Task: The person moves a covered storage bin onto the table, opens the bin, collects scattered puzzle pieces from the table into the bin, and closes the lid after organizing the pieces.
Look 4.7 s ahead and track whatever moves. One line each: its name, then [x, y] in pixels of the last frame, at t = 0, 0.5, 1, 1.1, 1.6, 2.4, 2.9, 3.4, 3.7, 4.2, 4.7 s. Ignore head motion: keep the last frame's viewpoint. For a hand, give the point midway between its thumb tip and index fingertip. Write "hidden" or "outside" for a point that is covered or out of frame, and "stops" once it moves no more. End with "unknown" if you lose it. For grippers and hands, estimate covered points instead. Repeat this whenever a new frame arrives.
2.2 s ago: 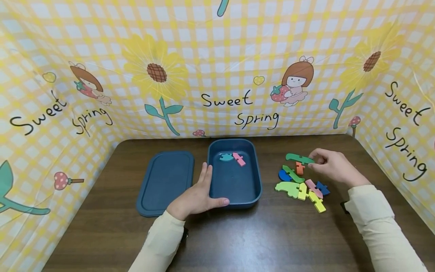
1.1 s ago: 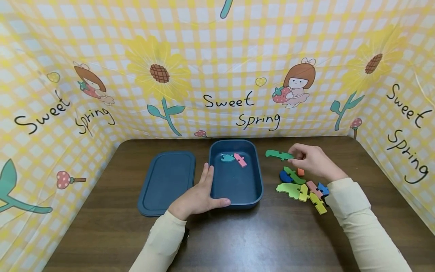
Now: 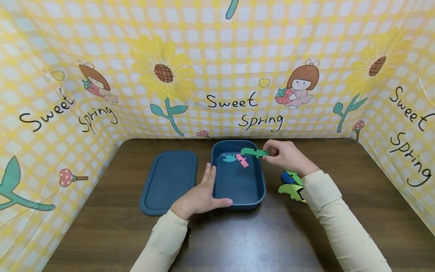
dark green puzzle piece: [254, 153] [243, 152] [233, 154] [232, 155] [230, 156] [225, 160] [228, 161] [229, 164] stops
right hand: [256, 156] [245, 155] [235, 156] [234, 157] [230, 159] [226, 160] [224, 157] [240, 145] [265, 143] [292, 155] [297, 174]

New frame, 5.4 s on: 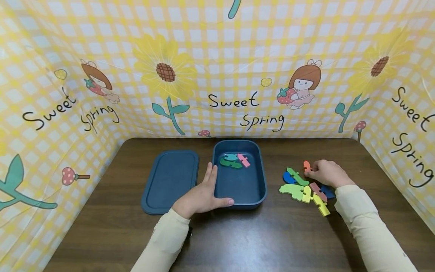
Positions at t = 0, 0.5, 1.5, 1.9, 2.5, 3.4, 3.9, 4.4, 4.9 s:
orange puzzle piece: [307, 168] [306, 167] [304, 164] [300, 159] [293, 156] [278, 150] [266, 148] [256, 147] [247, 149]
right hand: [301, 175] [304, 174] [302, 169] [298, 165] [292, 160] [279, 155] [267, 152] [256, 153] [248, 155]

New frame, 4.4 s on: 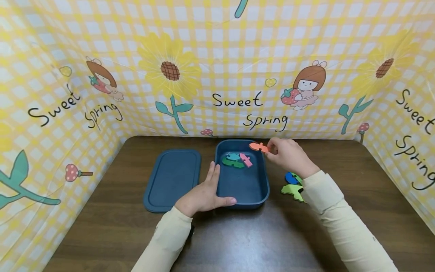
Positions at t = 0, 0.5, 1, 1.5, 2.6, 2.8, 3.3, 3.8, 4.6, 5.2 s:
orange puzzle piece: [260, 147] [251, 149] [241, 153] [236, 156] [231, 165] [230, 166] [234, 176] stops
right hand: [259, 152] [251, 155] [241, 157] [236, 160] [231, 169] [230, 170] [226, 169] [241, 158] [287, 170] [293, 177]

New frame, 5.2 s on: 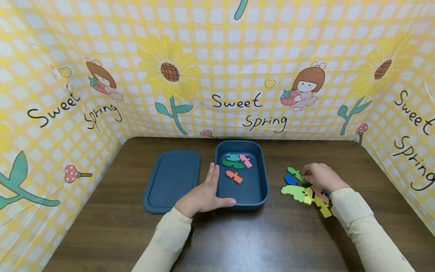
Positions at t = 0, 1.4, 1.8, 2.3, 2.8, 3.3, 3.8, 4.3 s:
bright green puzzle piece: [298, 175] [298, 173] [296, 170] [293, 166] [290, 164] [287, 162] [283, 161] [277, 159]
right hand: [293, 178] [294, 176] [293, 175] [290, 172] [287, 169] [284, 168] [280, 166] [275, 164]

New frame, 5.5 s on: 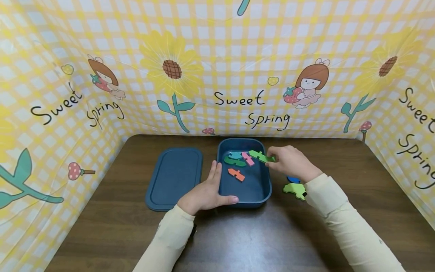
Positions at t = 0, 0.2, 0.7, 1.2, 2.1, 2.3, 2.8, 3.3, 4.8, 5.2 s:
bright green puzzle piece: [261, 157] [257, 157] [249, 158] [244, 162] [241, 164] [241, 165] [241, 165] [243, 171] stops
right hand: [258, 163] [255, 163] [247, 165] [242, 167] [238, 169] [238, 170] [237, 172] [237, 166] [286, 179] [284, 174]

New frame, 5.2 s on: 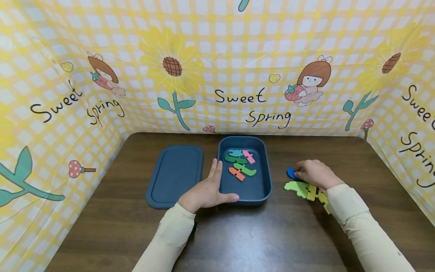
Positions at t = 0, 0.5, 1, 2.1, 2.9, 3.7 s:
rounded blue puzzle piece: [292, 173] [292, 171] [292, 171] [290, 165] [286, 161] [278, 156]
right hand: [285, 173] [286, 172] [286, 173] [283, 168] [280, 165] [273, 161]

